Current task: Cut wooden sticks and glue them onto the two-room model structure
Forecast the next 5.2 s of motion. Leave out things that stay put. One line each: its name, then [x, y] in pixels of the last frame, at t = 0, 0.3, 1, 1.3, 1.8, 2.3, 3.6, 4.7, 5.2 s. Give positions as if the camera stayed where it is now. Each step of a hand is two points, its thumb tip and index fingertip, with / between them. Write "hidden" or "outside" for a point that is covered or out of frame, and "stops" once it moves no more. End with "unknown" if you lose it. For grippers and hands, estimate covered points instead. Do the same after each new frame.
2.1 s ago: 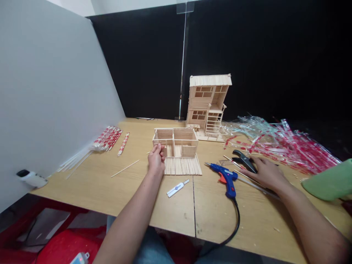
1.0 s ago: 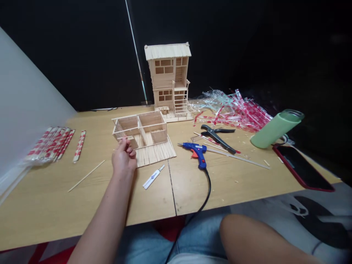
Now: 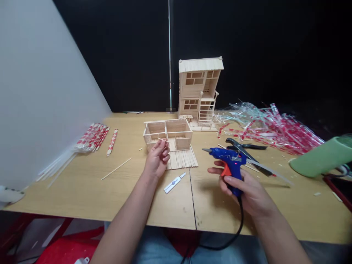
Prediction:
blue hot glue gun: [230, 162] [211, 161] [205, 161] [204, 161] [204, 162] [219, 161] [208, 166] [220, 160] [248, 167]
short wooden stick piece: [163, 140] [164, 140] [167, 143] [167, 142] [168, 143] [168, 144] [171, 147] [161, 141] [151, 142]
left hand: [166, 141]/[164, 141] [168, 143]/[167, 143] [169, 144]/[168, 144] [169, 144]/[168, 144] [169, 144]/[168, 144] [172, 145]/[174, 144] [172, 148]/[177, 146] [164, 141]/[166, 141] [153, 139]/[151, 142]
right hand: [224, 175]/[216, 166] [207, 168]/[198, 173] [197, 167]/[192, 175] [196, 167]/[193, 177] [196, 167]/[193, 177] [201, 166]/[198, 171] [193, 170]/[193, 172] [205, 164]/[204, 169] [236, 169]/[232, 178]

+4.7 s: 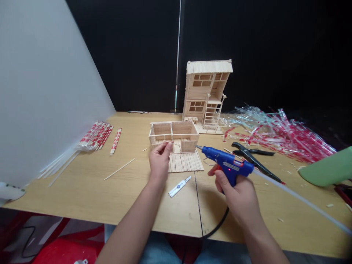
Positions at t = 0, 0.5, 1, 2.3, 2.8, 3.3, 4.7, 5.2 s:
blue hot glue gun: [230, 165] [260, 174] [260, 176] [257, 176] [256, 176] [256, 177] [251, 180] [248, 179]
short wooden stick piece: [169, 142] [158, 143] [158, 142] [158, 142] [159, 141] [159, 141] [158, 141] hidden
left hand: [173, 143]/[174, 143] [160, 140]/[157, 143] [162, 141]/[158, 143] [161, 140]/[159, 143] [161, 140]/[159, 142] [161, 140]/[158, 142] [160, 138]/[158, 141] [158, 138]/[158, 141]
right hand: [217, 169]/[213, 174] [248, 176]/[242, 185] [246, 179]/[242, 191] [245, 179]/[249, 202] [245, 180]/[247, 200] [244, 181]/[248, 201] [232, 171]/[247, 174] [156, 138]/[158, 140]

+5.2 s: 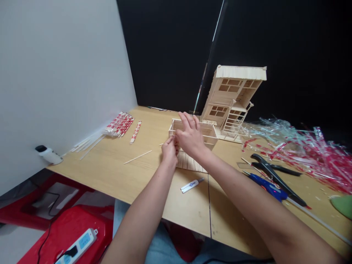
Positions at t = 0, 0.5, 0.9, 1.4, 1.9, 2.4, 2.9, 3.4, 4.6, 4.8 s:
short wooden stick piece: hidden hidden hidden [173, 138] [174, 138] [174, 138] [175, 138] hidden [180, 137] [180, 137]
left hand: [178, 133]/[177, 137] [177, 134]/[178, 136] [177, 134]/[177, 136] [168, 137]/[165, 136] [171, 138]/[170, 136] [171, 139]/[171, 138] [169, 139]/[167, 133] [176, 136]/[177, 135] stops
right hand: [176, 134]/[178, 136] [176, 134]/[174, 134] [176, 135]/[177, 135] [179, 134]/[177, 135] [178, 134]/[177, 135] [179, 134]/[178, 135] [179, 134]/[179, 136] [178, 134]/[178, 135] [187, 138]/[184, 139] [187, 138]/[184, 140]

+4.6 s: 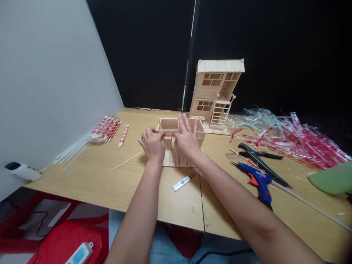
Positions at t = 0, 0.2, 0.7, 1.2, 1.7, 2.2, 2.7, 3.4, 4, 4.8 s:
left hand: [163, 134]/[164, 134] [163, 134]/[164, 135] [164, 134]/[165, 135] [163, 134]/[165, 135] [163, 134]/[164, 135] [164, 134]/[165, 134] [153, 138]/[156, 136] [156, 138]/[158, 137] stops
right hand: [175, 137]/[172, 138] [175, 137]/[173, 139] [176, 138]/[173, 139] [176, 137]/[173, 139] [175, 134]/[174, 137] [165, 133]/[167, 136] [168, 133]/[167, 137] [166, 133]/[167, 137] [163, 134]/[165, 137] [163, 134]/[164, 135]

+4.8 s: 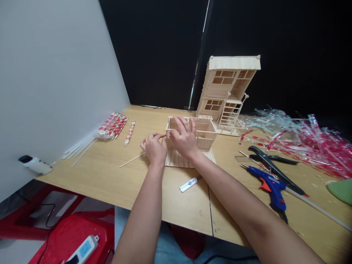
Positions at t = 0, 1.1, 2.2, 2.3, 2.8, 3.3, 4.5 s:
left hand: [164, 137]/[166, 136] [164, 137]/[166, 137] [164, 137]/[166, 136] [164, 137]/[166, 137] [164, 135]/[164, 135] [179, 136]/[179, 137] [178, 132]/[179, 136]
right hand: [170, 133]/[171, 134] [170, 133]/[169, 135] [169, 133]/[170, 134] [169, 132]/[170, 135] [184, 122]/[184, 124] [187, 127]/[186, 126] [182, 132]/[182, 132]

